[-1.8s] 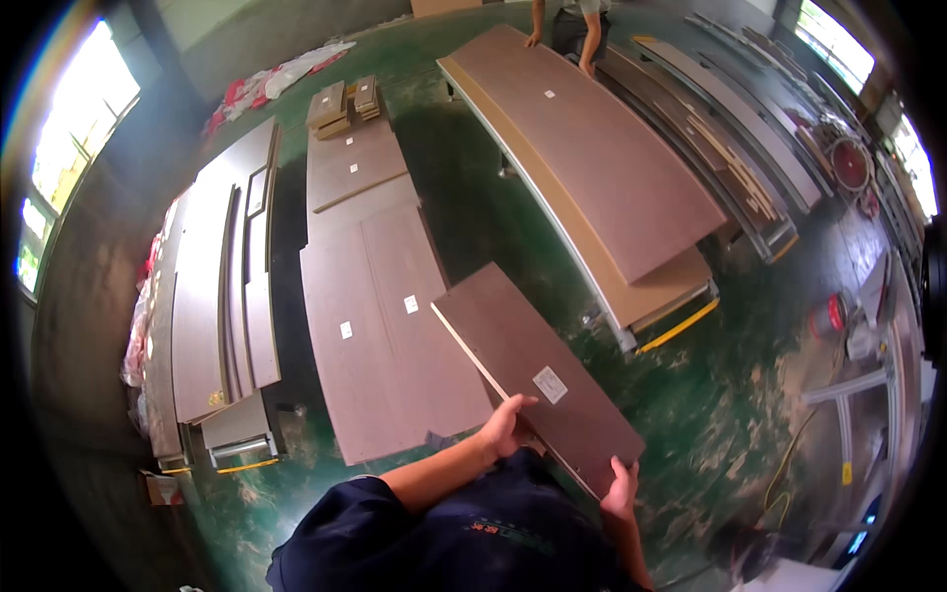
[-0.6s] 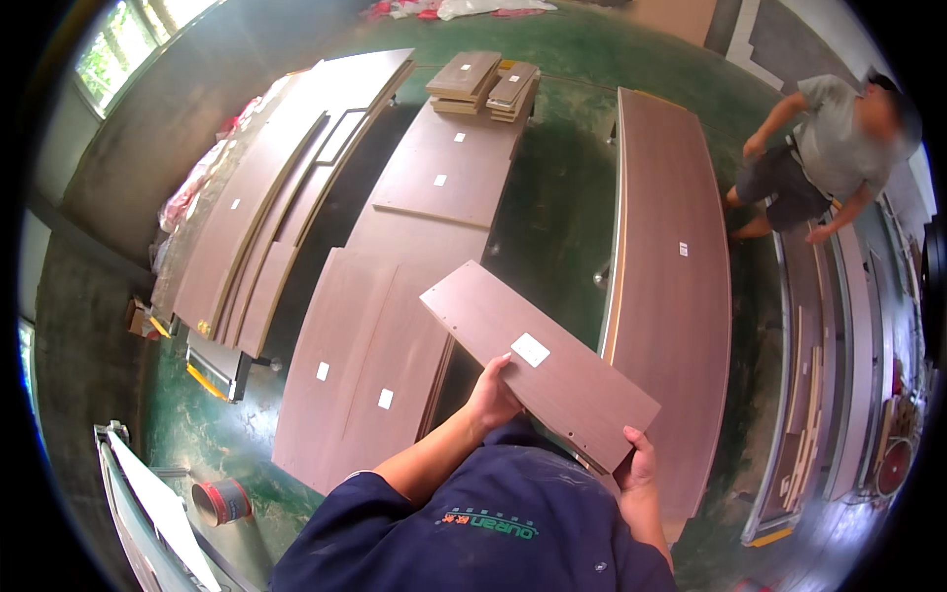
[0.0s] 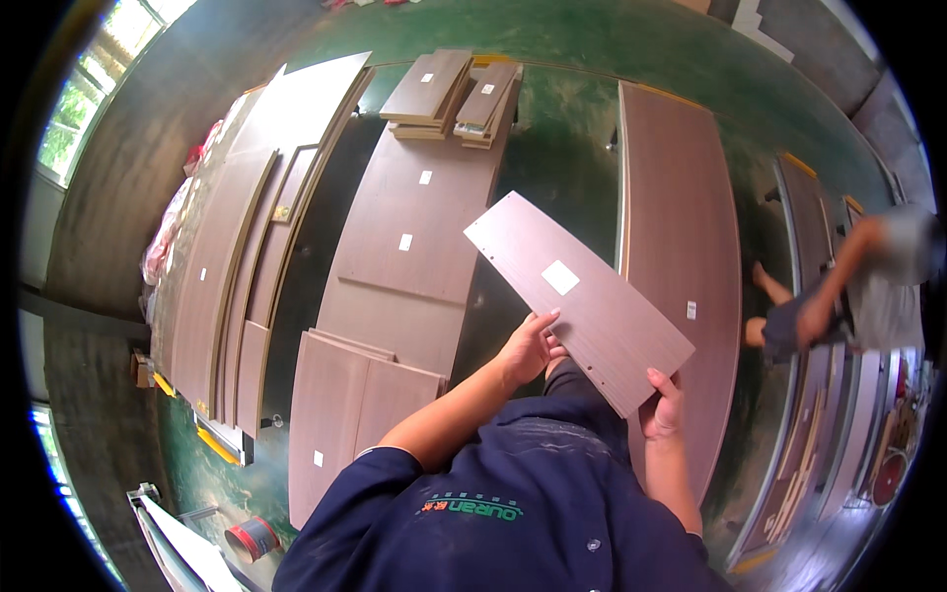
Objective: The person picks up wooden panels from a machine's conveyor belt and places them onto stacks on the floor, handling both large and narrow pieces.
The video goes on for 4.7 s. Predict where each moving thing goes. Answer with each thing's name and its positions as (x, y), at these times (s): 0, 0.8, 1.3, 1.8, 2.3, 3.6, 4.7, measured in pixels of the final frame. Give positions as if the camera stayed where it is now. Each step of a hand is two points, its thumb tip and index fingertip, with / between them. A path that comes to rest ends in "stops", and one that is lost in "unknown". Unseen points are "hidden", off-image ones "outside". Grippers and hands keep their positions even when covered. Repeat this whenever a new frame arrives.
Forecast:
small rectangular wooden panel with label: (577, 299) (482, 187) (444, 198) (435, 188) stops
left hand: (555, 313)/(562, 307) (483, 194)/(473, 201) (449, 199)/(441, 208) (475, 252)/(480, 266) (541, 294)/(548, 302) (546, 493)/(547, 489) (620, 501)/(625, 490)
right hand: (652, 374)/(659, 343) (550, 179)/(554, 177) (505, 182)/(506, 177) (559, 202)/(562, 203) (594, 175)/(600, 182) (493, 272)/(497, 269) (456, 439)/(451, 426)

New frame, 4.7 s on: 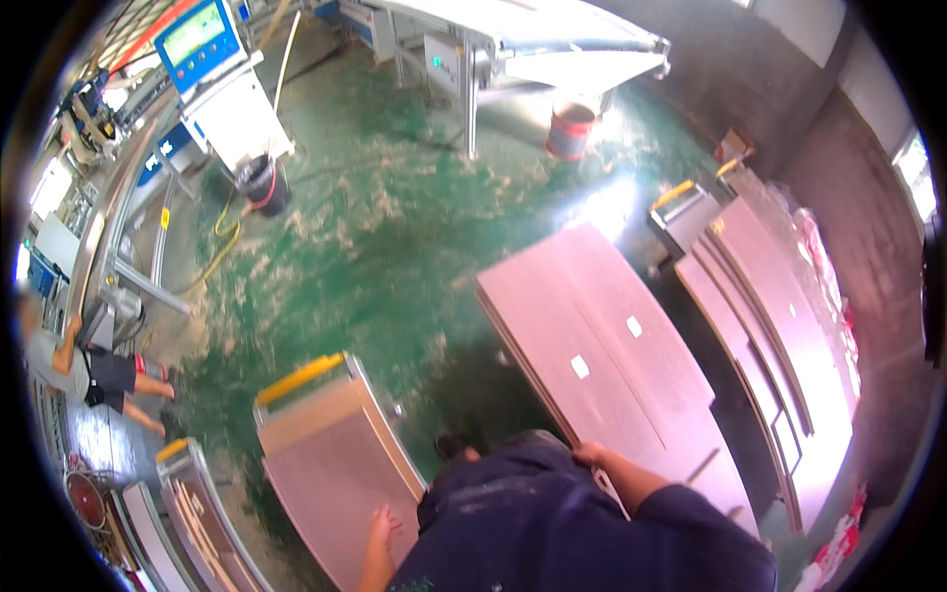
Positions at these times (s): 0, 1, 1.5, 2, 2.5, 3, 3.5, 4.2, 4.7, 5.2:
short narrow wooden strip: hidden (614, 26) (614, 26) (614, 26) (614, 26) (614, 26) (613, 26) (611, 31) (616, 35) (606, 48)
left hand: (385, 503)/(385, 507) (354, 398)/(358, 404) (372, 216)/(372, 221) (465, 172)/(462, 179) (553, 146)/(550, 152) (617, 56)/(618, 61) (625, 40)/(612, 35) (617, 47)/(605, 43) (623, 50)/(618, 54) (624, 68)/(614, 69)
right hand: (566, 457)/(574, 455) (464, 226)/(465, 233) (527, 309)/(528, 315) (598, 194)/(597, 195) (640, 123)/(641, 126) (634, 44)/(635, 43) (625, 42)/(624, 36) (625, 44)/(628, 41) (633, 37)/(633, 41) (642, 44)/(638, 48)

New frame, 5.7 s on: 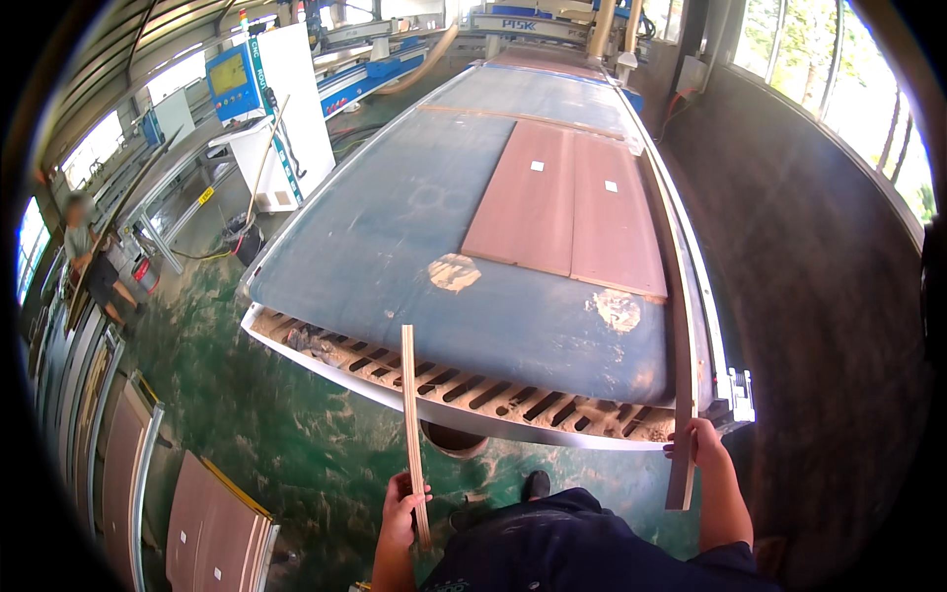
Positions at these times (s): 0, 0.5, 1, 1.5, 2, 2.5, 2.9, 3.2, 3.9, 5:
short narrow wooden strip: (413, 435) (430, 439) (405, 442) (411, 435) (414, 429) (413, 433) (418, 431) (422, 430) (430, 427) (468, 382)
long narrow wooden strip with label: (678, 281) (676, 250) (671, 290) (679, 316) (678, 329) (680, 331) (680, 335) (680, 339) (679, 331) (685, 271)
left hand: (421, 496)/(413, 474) (440, 498)/(432, 478) (420, 504)/(414, 484) (411, 495)/(408, 475) stops
right hand: (688, 426)/(673, 433) (693, 398)/(686, 410) (679, 395)/(679, 403) (691, 390)/(672, 408) (694, 388)/(667, 407) (693, 390)/(670, 407) (696, 390)/(665, 406) (696, 393)/(664, 406) (691, 401)/(666, 405) (693, 405)/(721, 388)

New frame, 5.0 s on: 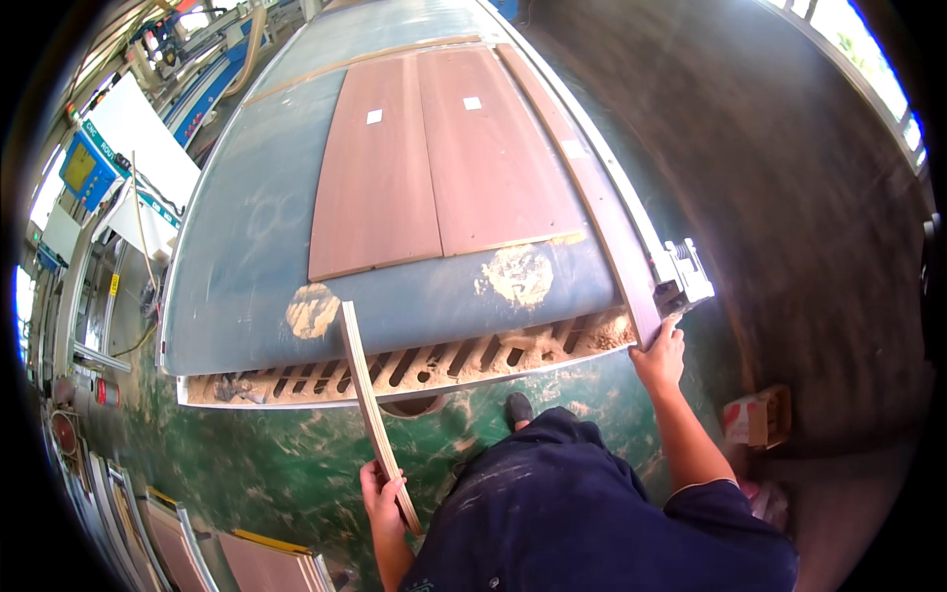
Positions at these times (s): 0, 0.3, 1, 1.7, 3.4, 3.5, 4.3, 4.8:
short narrow wooden strip: (371, 417) (372, 410) (371, 406) (360, 409) (279, 495) (268, 504) (264, 560) (195, 532)
long narrow wooden strip with label: (595, 189) (600, 196) (599, 197) (597, 196) (284, 237) (228, 266) (146, 427) (128, 451)
left hand: (396, 480)/(383, 461) (394, 476)/(382, 454) (394, 473)/(378, 452) (390, 475)/(371, 458) (329, 540)/(302, 541) (320, 546)/(297, 549) (277, 565)/(286, 567) (200, 534)/(212, 539)
right hand: (635, 351)/(666, 326) (653, 348)/(674, 336) (641, 344)/(668, 314) (629, 318)/(655, 289) (459, 354)/(456, 318) (406, 359)/(400, 319) (216, 442)/(214, 405) (165, 442)/(159, 416)

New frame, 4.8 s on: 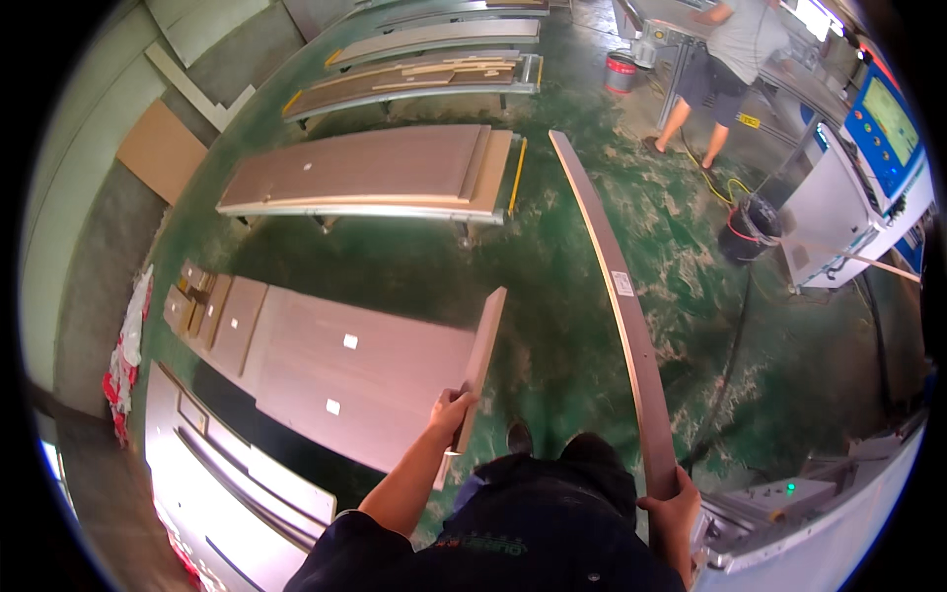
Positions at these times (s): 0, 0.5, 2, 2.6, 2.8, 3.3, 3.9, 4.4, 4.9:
short narrow wooden strip: (476, 370) (480, 296) (481, 116) (448, 96) (445, 92) (433, 80) (418, 96) (445, 82) (481, 82)
long narrow wooden strip with label: (629, 308) (619, 189) (520, 47) (472, 55) (456, 62) (436, 71) (447, 73) stops
left hand: (475, 398)/(466, 398) (485, 312)/(472, 323) (493, 115)/(486, 126) (460, 91)/(456, 100) (455, 84)/(450, 92) (444, 68)/(438, 75) (421, 91)/(412, 101) (437, 81)/(430, 86) (465, 79)/(461, 80)
right hand: (641, 504)/(677, 471) (684, 282)/(695, 261) (563, 38)/(562, 35) (518, 34)/(515, 30) (501, 38)/(497, 34) (478, 46)/(474, 43) (523, 79)/(526, 81) (519, 123)/(519, 134) (530, 134)/(528, 143)

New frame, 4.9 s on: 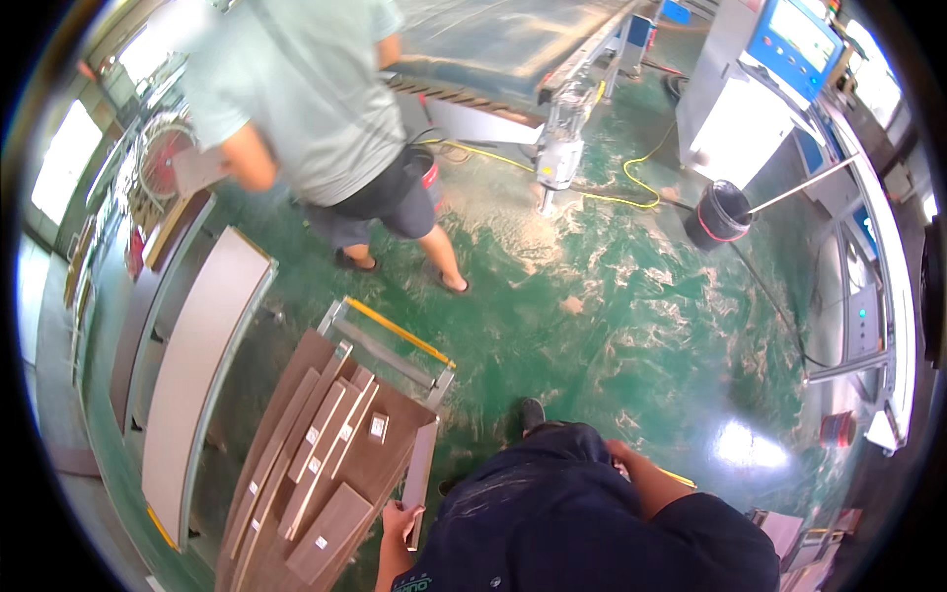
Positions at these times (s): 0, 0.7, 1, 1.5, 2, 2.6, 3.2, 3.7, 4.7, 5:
short narrow wooden strip: (419, 477) (427, 367) (410, 304) (352, 305) (290, 238) (271, 163) (328, 58) (460, 71) (481, 105) (440, 135)
left hand: (421, 509)/(403, 509) (423, 400)/(405, 400) (407, 327)/(393, 331) (360, 323)/(347, 334) (291, 258)/(283, 264) (249, 184)/(249, 177) (300, 97)/(308, 82) (272, 182)/(272, 185) (279, 152)/(283, 152) (275, 160)/(276, 162)
right hand: (594, 445)/(594, 447) (600, 403)/(606, 407) (585, 306)/(585, 312) (447, 217)/(456, 221) (331, 182)/(337, 184) (308, 163)/(320, 166) (301, 89)/(324, 88) (447, 73)/(471, 80) (459, 110)/(465, 132) (417, 141)/(423, 160)

